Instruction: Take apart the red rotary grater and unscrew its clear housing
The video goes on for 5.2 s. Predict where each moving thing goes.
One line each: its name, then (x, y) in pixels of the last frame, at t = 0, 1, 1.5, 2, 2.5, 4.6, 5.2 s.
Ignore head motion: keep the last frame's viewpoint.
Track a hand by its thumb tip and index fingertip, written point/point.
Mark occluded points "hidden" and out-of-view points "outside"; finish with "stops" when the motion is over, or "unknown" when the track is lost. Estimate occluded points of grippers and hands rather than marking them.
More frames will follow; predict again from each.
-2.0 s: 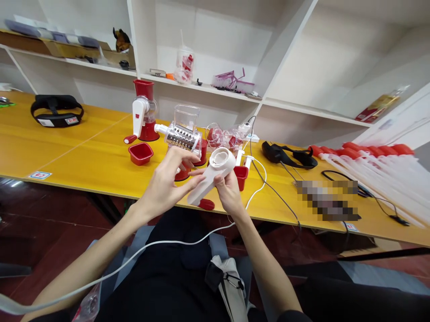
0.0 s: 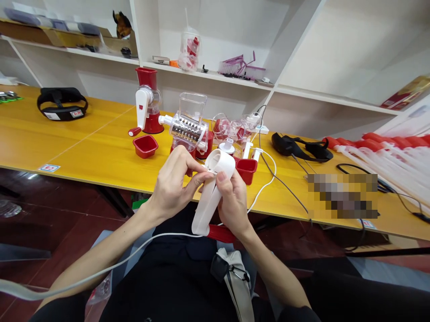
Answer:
white crank handle with red grip: (210, 197) (207, 193) (207, 191) (206, 191) (207, 192) (239, 167) (237, 168)
left hand: (217, 177)/(204, 174) (213, 169)/(204, 168) (214, 169)/(210, 161) (215, 170)/(205, 167) (214, 174)/(205, 168) (182, 83)/(177, 83) (203, 115)/(192, 95)
right hand: (218, 172)/(209, 168) (212, 164)/(204, 167) (214, 164)/(206, 165) (213, 164)/(205, 167) (214, 165)/(205, 168) (256, 139)/(235, 146) (235, 146)/(232, 151)

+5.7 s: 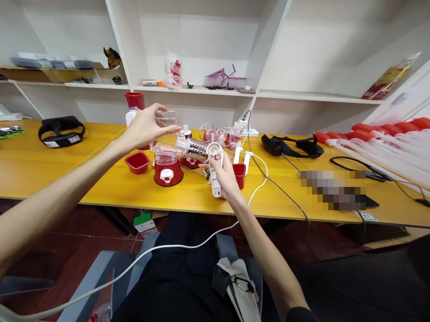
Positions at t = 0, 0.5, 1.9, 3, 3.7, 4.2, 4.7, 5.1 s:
white crank handle with red grip: (215, 170) (221, 165) (244, 163) (203, 200) (194, 195) (197, 197) stops
metal grater drum with white ends: (195, 149) (203, 151) (192, 173) (202, 168) stops
left hand: (179, 130)/(169, 112) (180, 126)/(164, 110) (205, 184)/(190, 165) (194, 195)/(191, 163) (191, 208)/(182, 168) (198, 212)/(189, 171) stops
right hand: (208, 155)/(213, 154) (211, 151)/(217, 154) (235, 146)/(240, 148) (190, 187)/(188, 191) (187, 193)/(190, 203) (194, 196)/(194, 206) (194, 195)/(194, 204) (192, 197)/(196, 208)

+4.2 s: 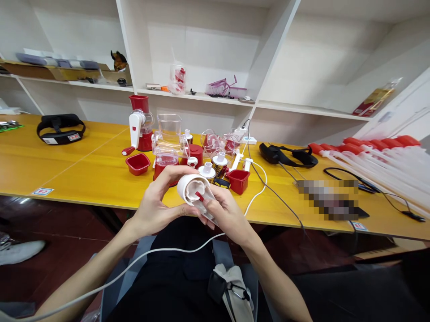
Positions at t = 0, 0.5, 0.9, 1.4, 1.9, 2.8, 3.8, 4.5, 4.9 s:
white crank handle with red grip: (202, 200) (202, 200) (202, 201) (200, 195) (201, 194) (190, 216) (194, 211) stops
left hand: (203, 215)/(195, 175) (202, 213)/(193, 174) (203, 215)/(192, 175) (195, 199)/(192, 167) (196, 200)/(198, 171) (183, 204)/(195, 179) (180, 207)/(182, 182) (185, 192)/(191, 188) (185, 189)/(190, 184)
right hand: (198, 199)/(197, 209) (198, 198)/(197, 207) (197, 199)/(199, 211) (194, 194)/(195, 197) (199, 199)/(193, 189) (183, 231)/(182, 207) (187, 205)/(182, 210) (187, 208)/(185, 211) (184, 203)/(178, 197)

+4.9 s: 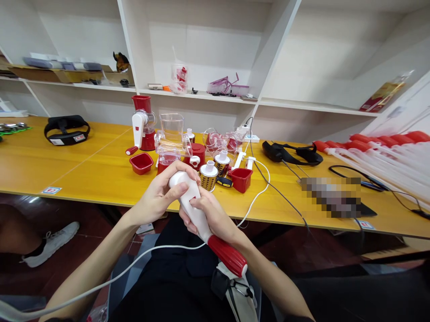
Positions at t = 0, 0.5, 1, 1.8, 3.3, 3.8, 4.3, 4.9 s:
white crank handle with red grip: (194, 207) (188, 197) (189, 202) (173, 187) (221, 187) (219, 195) (220, 203) (258, 143)
left hand: (187, 186)/(192, 181) (178, 175)/(184, 164) (182, 182)/(189, 170) (163, 161)/(164, 156) (213, 213)/(218, 194) (205, 214)/(207, 195) (198, 202)/(195, 189) (192, 178)/(192, 176)
right hand: (186, 200)/(181, 194) (181, 200)/(182, 197) (181, 201)/(181, 204) (188, 204)/(179, 193) (262, 151)/(265, 166) (255, 168)/(246, 177) (242, 228)/(250, 228) (268, 145)/(267, 158)

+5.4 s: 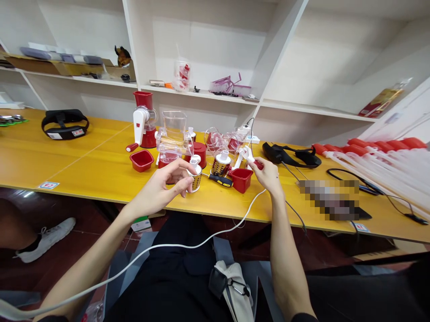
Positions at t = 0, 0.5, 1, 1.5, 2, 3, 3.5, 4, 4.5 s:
metal grater drum with white ends: (194, 178) (194, 178) (194, 178) (194, 178) (194, 178) (202, 174) (201, 173) (198, 175) (198, 175)
clear plastic grater housing: (173, 136) (173, 136) (173, 136) (173, 136) (173, 136) (176, 141) (175, 144) (169, 145) (164, 147)
red grater base with white knob: (169, 164) (169, 164) (169, 164) (169, 164) (169, 164) (174, 173) (171, 177) (168, 179) (163, 179)
left hand: (195, 180)/(194, 177) (198, 180)/(197, 179) (195, 178)/(194, 178) (194, 175)/(192, 175) (153, 145)/(141, 142) (178, 170)/(169, 151) (177, 174)/(168, 146) (175, 175)/(168, 159) (173, 174)/(169, 158)
right hand: (248, 158)/(249, 165) (246, 163)/(242, 163) (246, 164)/(244, 165) (244, 166)/(246, 166) (207, 176)/(209, 172) (198, 178)/(203, 156) (202, 171)/(205, 152) (162, 147)/(189, 113) (155, 138)/(179, 123)

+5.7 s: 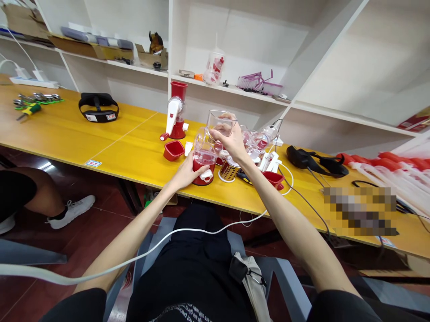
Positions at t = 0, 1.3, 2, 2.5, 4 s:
clear plastic grater housing: (212, 139) (212, 138) (212, 136) (215, 128) (197, 151)
red grater base with white knob: (202, 171) (202, 171) (204, 169) (203, 167) (212, 151)
left hand: (210, 166)/(203, 151) (196, 157)/(199, 154) (209, 169)/(202, 151) (210, 169)/(203, 148) (187, 150)/(181, 133)
right hand: (211, 130)/(216, 116) (213, 131)/(214, 118) (215, 133)/(211, 114) (219, 122)/(212, 102) (230, 171)/(236, 155)

